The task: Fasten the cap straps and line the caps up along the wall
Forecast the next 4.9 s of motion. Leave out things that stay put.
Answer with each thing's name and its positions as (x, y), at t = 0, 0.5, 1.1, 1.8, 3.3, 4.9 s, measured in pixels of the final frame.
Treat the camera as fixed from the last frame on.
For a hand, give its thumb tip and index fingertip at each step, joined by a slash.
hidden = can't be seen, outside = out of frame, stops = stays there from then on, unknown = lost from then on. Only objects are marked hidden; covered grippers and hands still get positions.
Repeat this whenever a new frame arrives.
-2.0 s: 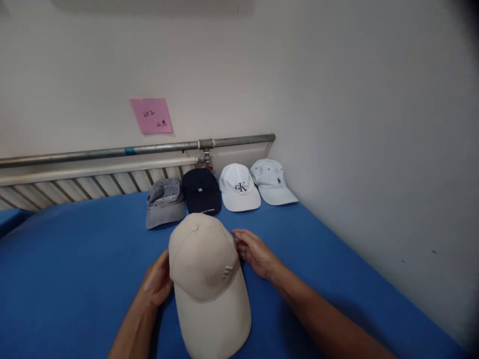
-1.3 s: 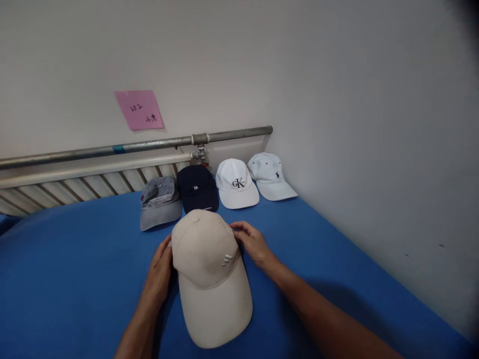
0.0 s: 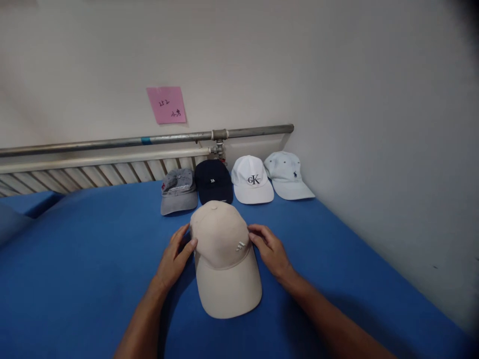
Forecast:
beige baseball cap: (225, 256) (224, 257) (224, 256) (224, 256) (222, 248) (119, 196)
left hand: (195, 238)/(191, 224) (195, 238)/(190, 225) (183, 237)/(180, 237) (187, 248)/(187, 250) (182, 242)/(182, 234) (116, 228)/(111, 221)
right hand: (252, 233)/(247, 229) (253, 233)/(249, 229) (259, 232)/(254, 228) (258, 243)/(254, 242) (255, 248)/(255, 235) (242, 239)/(243, 234)

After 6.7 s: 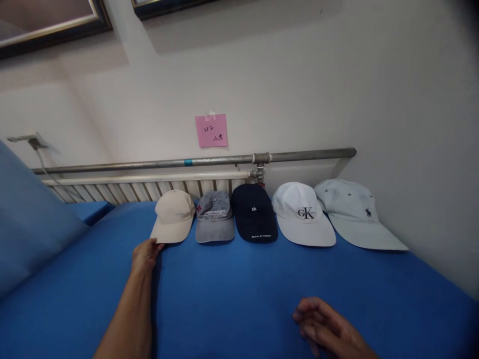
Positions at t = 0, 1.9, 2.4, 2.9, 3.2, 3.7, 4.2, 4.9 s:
right hand: (301, 318)/(298, 310) (408, 286)/(380, 305) (468, 299)/(410, 317) (386, 290)/(388, 321) (345, 305)/(360, 330) (331, 310)/(343, 329) (330, 313)/(343, 331) (333, 332)/(308, 300)

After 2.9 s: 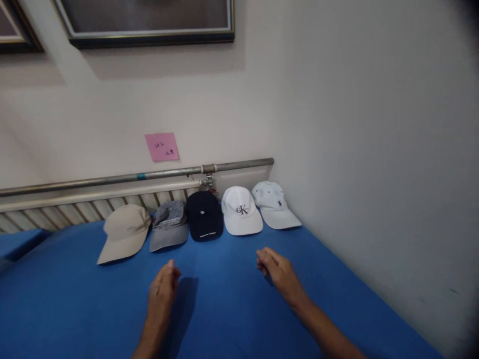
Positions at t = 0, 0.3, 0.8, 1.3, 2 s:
left hand: (172, 259)/(178, 278) (186, 262)/(189, 279) (195, 269)/(188, 287) (198, 272)/(190, 289) (204, 282)/(206, 261)
right hand: (258, 248)/(262, 267) (241, 265)/(250, 279) (237, 272)/(245, 283) (237, 274)/(246, 285) (242, 288)/(230, 272)

